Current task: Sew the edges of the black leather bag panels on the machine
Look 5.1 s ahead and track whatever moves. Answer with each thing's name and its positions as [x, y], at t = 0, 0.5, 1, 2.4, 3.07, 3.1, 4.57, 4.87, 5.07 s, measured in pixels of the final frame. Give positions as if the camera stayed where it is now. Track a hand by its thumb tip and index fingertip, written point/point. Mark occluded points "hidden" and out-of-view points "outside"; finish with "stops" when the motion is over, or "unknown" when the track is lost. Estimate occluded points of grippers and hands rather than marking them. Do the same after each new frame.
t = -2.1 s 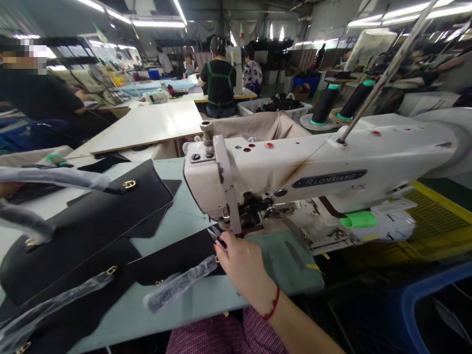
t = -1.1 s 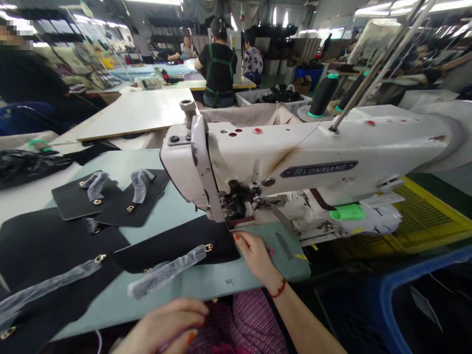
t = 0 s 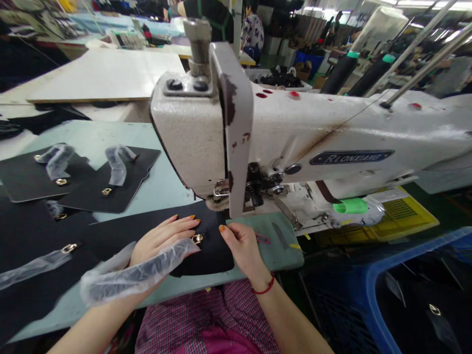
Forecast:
black leather panel with wrapped handle: [162, 241] [160, 232] [155, 231] [156, 235] [158, 228] [159, 228] [163, 227] [176, 221] [175, 219]
left hand: [188, 246]/[194, 235] [188, 232]/[191, 221] [186, 228]/[187, 218] [185, 221]/[192, 212] [187, 225]/[190, 217] [187, 225]/[190, 220] [191, 205]/[190, 198] [187, 205]/[177, 208] [198, 243]/[195, 248]
right hand: [221, 227]/[230, 243] [221, 217]/[231, 233] [222, 240]/[220, 256] [219, 240]/[216, 261] [219, 241]/[219, 262] [219, 241]/[220, 262] [218, 216]/[221, 239] [216, 211]/[218, 231] [216, 211]/[219, 231]

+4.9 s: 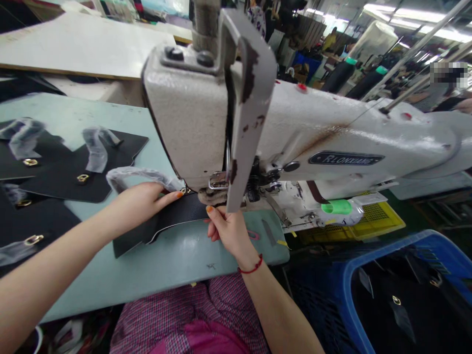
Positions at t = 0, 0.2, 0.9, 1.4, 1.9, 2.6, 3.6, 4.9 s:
black leather panel with wrapped handle: [162, 214] [161, 212] [162, 211] [159, 210] [156, 208] hidden [176, 277] [201, 286]
left hand: [176, 197]/[164, 200] [185, 238]/[182, 243] [204, 212]/[200, 226] [205, 206]/[197, 220] [205, 202]/[197, 212] unknown
right hand: [207, 206]/[208, 226] [207, 206]/[208, 226] [210, 212]/[209, 226] [210, 220]/[209, 233] [210, 256]/[207, 268] [215, 250]/[210, 255] [202, 211]/[208, 232] [208, 263]/[207, 266]

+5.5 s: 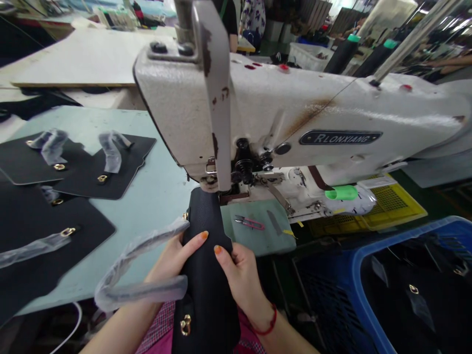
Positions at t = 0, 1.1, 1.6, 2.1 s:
black leather panel with wrapped handle: [206, 270] [204, 244] [202, 229] [199, 222]
left hand: [206, 231]/[205, 225] [206, 202]/[206, 201] [205, 189]/[202, 181] [204, 189]/[206, 183]
right hand: [218, 248]/[217, 264] [213, 218]/[218, 235] [210, 202]/[213, 219] [216, 197]/[222, 216]

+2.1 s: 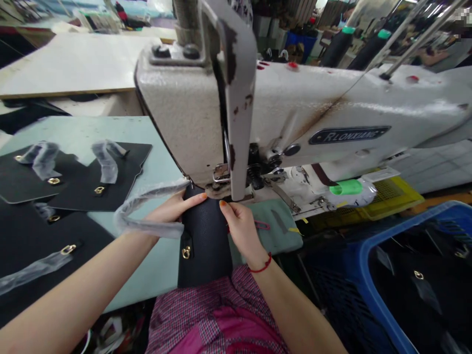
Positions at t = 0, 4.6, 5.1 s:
black leather panel with wrapped handle: [205, 228] [204, 214] [203, 216]
left hand: [207, 194]/[208, 187] [205, 195]/[209, 193] [204, 200]/[206, 202]
right hand: [221, 202]/[228, 220] [218, 204]/[226, 221] [214, 209]/[216, 221]

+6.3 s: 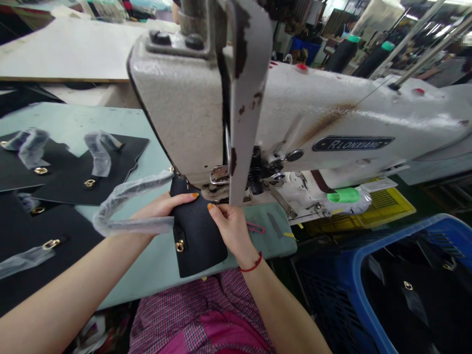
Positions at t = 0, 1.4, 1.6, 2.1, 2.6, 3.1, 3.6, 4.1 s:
black leather panel with wrapped handle: [196, 214] [200, 214] [201, 215] [204, 217] [202, 215] [201, 212] [201, 204] [193, 196]
left hand: [198, 196]/[200, 198] [204, 207]/[204, 200] stops
right hand: [209, 206]/[217, 224] [224, 202]/[226, 210] [224, 201]/[227, 210] [224, 201]/[230, 212] [226, 201]/[229, 211] [225, 200]/[226, 207] [218, 205]/[216, 215] [216, 220]/[211, 229]

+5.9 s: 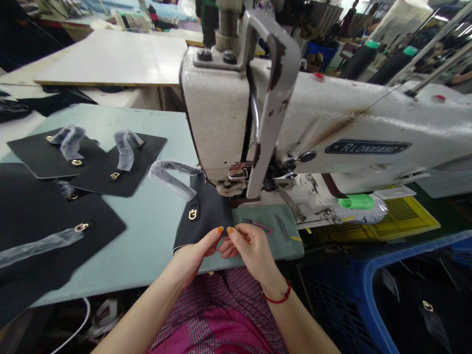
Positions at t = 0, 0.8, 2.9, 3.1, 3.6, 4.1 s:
black leather panel with wrapped handle: [204, 202] [200, 196] [180, 212] [178, 208] [178, 203] [175, 207]
left hand: [219, 229]/[219, 243] [220, 211]/[222, 222] unknown
right hand: [228, 227]/[225, 242] [225, 210]/[223, 224] [218, 200]/[219, 221] [215, 200]/[213, 216] [218, 200]/[219, 219] [219, 202]/[218, 217]

